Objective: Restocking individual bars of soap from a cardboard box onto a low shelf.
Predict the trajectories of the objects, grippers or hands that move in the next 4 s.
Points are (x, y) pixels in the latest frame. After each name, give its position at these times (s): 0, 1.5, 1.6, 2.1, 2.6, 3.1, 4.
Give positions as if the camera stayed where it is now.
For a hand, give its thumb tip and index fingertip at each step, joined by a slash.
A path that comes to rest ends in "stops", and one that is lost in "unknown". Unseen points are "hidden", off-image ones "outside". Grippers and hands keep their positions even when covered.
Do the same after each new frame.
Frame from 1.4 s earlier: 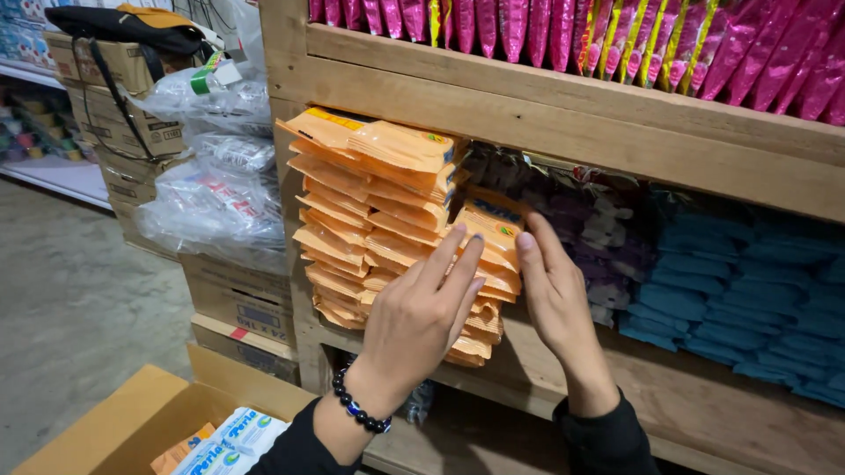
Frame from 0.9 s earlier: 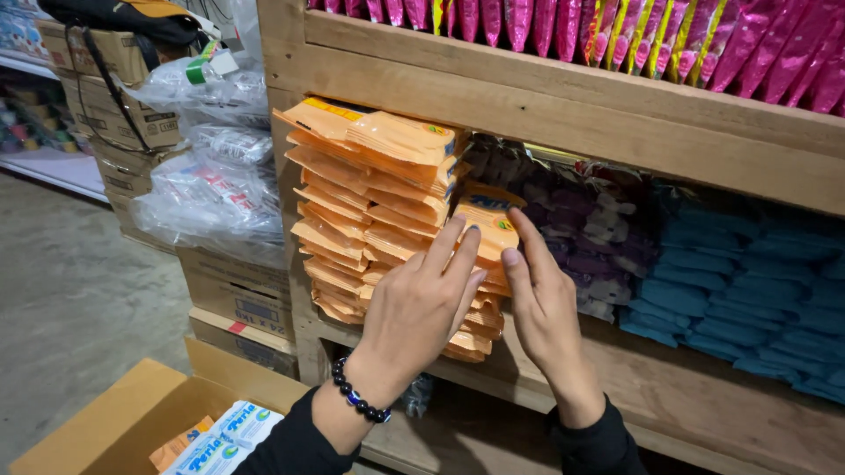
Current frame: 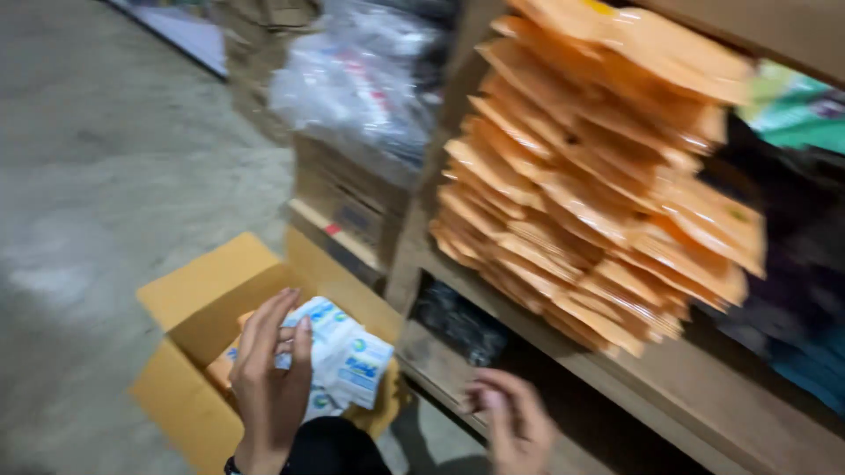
orange Perla soap bar: hidden (274, 342) (277, 342) (250, 307) (398, 350) (424, 377) (410, 393)
left hand: (304, 324)/(295, 296) (278, 357)/(277, 368) (279, 356)/(275, 362) (261, 321)/(256, 319) (386, 351)/(374, 325) (429, 347)/(429, 350) (411, 352)/(411, 357)
right hand: (498, 393)/(493, 374) (278, 338)/(280, 336) (281, 337)/(283, 336) (267, 314)/(259, 280) (400, 390)/(401, 360) (448, 372)/(439, 351) (431, 368)/(414, 364)

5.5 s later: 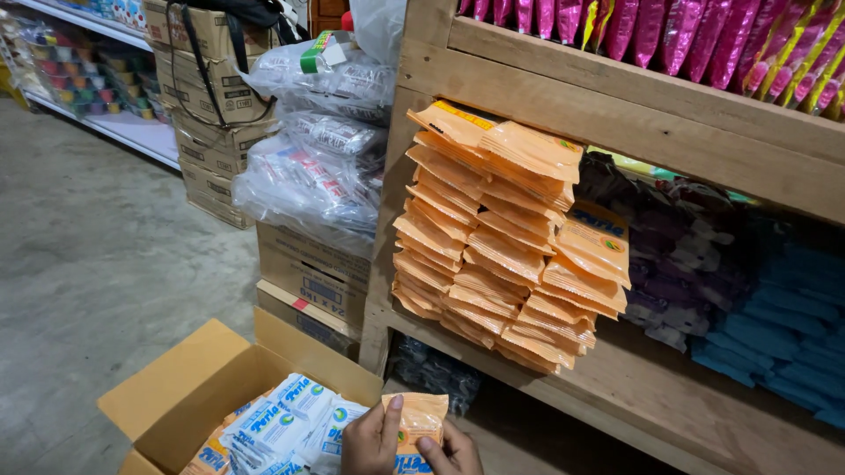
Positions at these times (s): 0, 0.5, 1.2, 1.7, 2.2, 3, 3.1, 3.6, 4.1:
orange Perla soap bar: (416, 429) (447, 436) (708, 309) (616, 227) (618, 236) stops
orange Perla soap bar: hidden hidden hidden hidden hidden (243, 418) (243, 418) (259, 437) (236, 423)
left hand: (396, 402)/(394, 421) (426, 439)/(426, 422) (637, 362)/(637, 321) (581, 255)/(599, 226) (561, 295)/(569, 259) (195, 449)/(190, 439) (204, 458)/(200, 452) (258, 441)/(260, 441) (240, 425)/(239, 432)
right hand: (422, 437)/(417, 413) (463, 450)/(454, 422) (719, 351)/(759, 285) (646, 222)/(626, 243) (686, 231)/(659, 240) (317, 408)/(308, 410) (284, 408)/(277, 408) (264, 431)/(260, 425) (252, 415)/(243, 413)

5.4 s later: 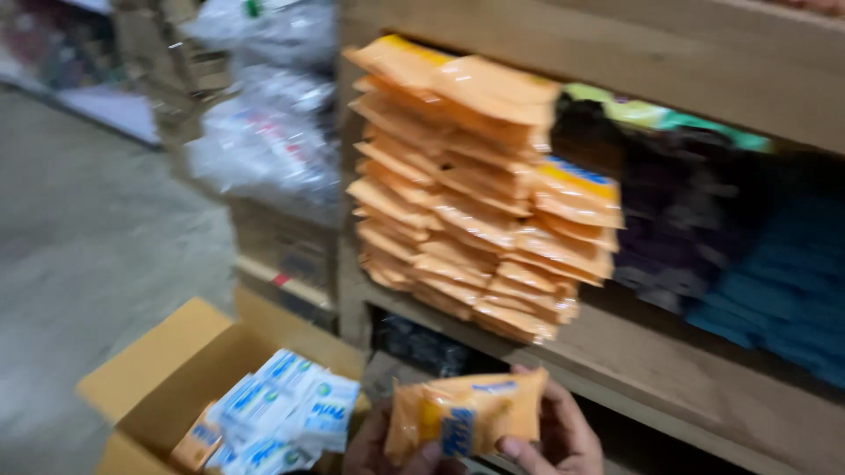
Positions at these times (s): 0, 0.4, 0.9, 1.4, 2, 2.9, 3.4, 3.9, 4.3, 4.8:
orange Perla soap bar: (469, 413) (634, 334) (633, 176) (599, 154) (553, 162) stops
orange Perla soap bar: hidden hidden hidden hidden hidden (237, 415) (241, 435) (244, 415) (213, 371) (306, 371)
left hand: (435, 442)/(419, 389) (595, 376)/(552, 299) (575, 236)/(595, 181) (558, 222)/(577, 176) (268, 344)/(258, 316) (203, 429)/(204, 423) (250, 428)/(255, 437) (228, 422)/(244, 425) (213, 394)/(183, 368) (303, 386)/(301, 365)
right hand: (515, 434)/(532, 371) (662, 367)/(710, 316) (661, 165)/(652, 157) (627, 149)/(621, 130) (581, 398)/(591, 363) (238, 379)/(234, 380) (250, 415)/(252, 407) (243, 395)/(248, 393) (235, 355)/(240, 354) (354, 392)/(345, 369)

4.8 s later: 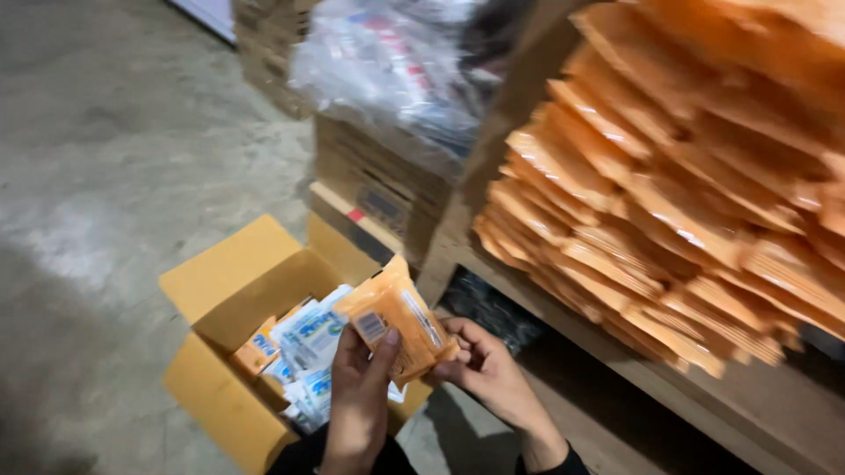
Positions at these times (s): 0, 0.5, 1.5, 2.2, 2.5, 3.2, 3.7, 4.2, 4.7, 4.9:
orange Perla soap bar: (393, 321) (458, 342) (459, 360) (462, 363) (462, 365) (463, 368) (464, 368) (463, 368) (569, 400) (762, 430)
left hand: (393, 337)/(388, 314) (428, 342)/(436, 330) (443, 366)/(472, 379) (446, 369)/(469, 385) (446, 367)/(469, 384) (452, 371)/(469, 380) (452, 367)/(467, 376) (442, 361)/(460, 374) unknown
right hand: (444, 355)/(433, 328) (519, 350)/(521, 325) (498, 379)/(496, 350) (483, 388)/(480, 358) (486, 393)/(480, 357) (489, 398)/(478, 363) (489, 396)/(480, 362) (491, 398)/(483, 364) (577, 443)/(598, 392) (766, 474)/outside

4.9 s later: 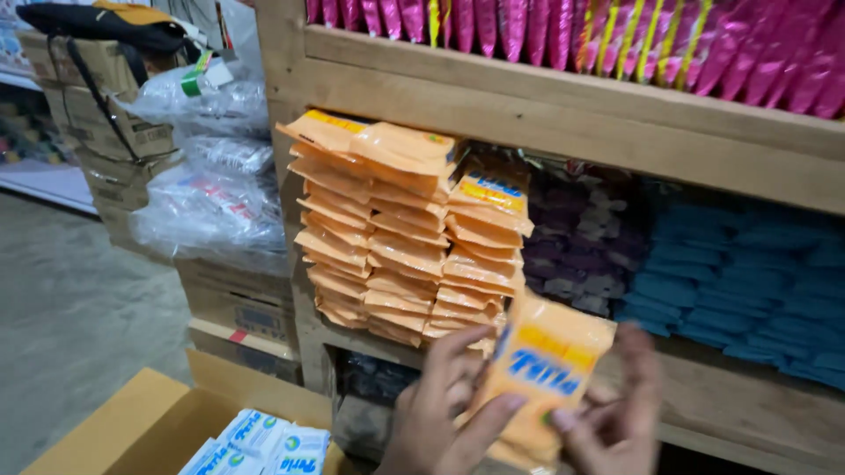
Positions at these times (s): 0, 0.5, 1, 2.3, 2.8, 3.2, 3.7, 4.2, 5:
orange Perla soap bar: (541, 376) (534, 184) (502, 179) hidden hidden hidden hidden hidden (531, 180)
orange Perla soap bar: outside outside outside outside outside outside outside (299, 438) (563, 393)
left hand: (508, 406)/(479, 330) (508, 189)/(508, 170) (487, 220)/(479, 171) outside outside outside outside (267, 455)/(275, 436) (507, 408)/(503, 365)
right hand: (554, 409)/(621, 338) (576, 183)/(561, 196) (541, 175)/(529, 163) (188, 435)/(181, 433) outside outside (163, 467)/(155, 449) (334, 395)/(324, 408) (603, 418)/(644, 367)

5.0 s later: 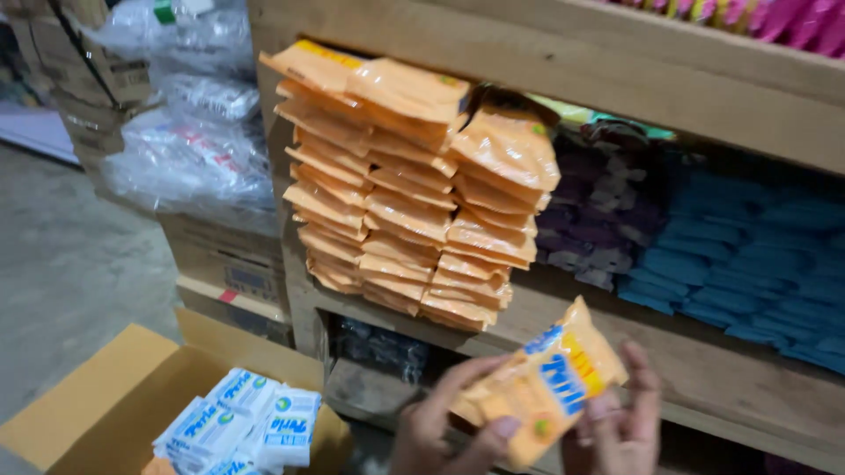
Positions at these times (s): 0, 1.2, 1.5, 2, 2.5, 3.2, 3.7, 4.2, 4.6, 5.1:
orange Perla soap bar: (541, 383) (523, 114) (534, 114) (511, 124) stops
white Perla soap bar: (289, 426) (289, 426) (289, 426) (289, 426) (289, 426) (315, 435) (392, 413) (372, 407) (359, 406) (355, 412)
left hand: (481, 400)/(481, 354) (498, 167)/(503, 115) (501, 167)/(509, 115) (333, 274)/(327, 235) (264, 418)/(259, 406) (310, 453)/(294, 438) (354, 424)/(335, 376) (343, 403)/(352, 382) (328, 401)/(344, 383) (324, 403)/(343, 388)
right hand: (581, 408)/(626, 356) (567, 115)/(559, 94) (580, 116)/(559, 96) (618, 275)/(627, 245) (351, 415)/(348, 398) (346, 440)/(344, 413) (437, 417)/(408, 389) (416, 414)/(406, 382) (402, 411)/(398, 388) (387, 427)/(378, 391)

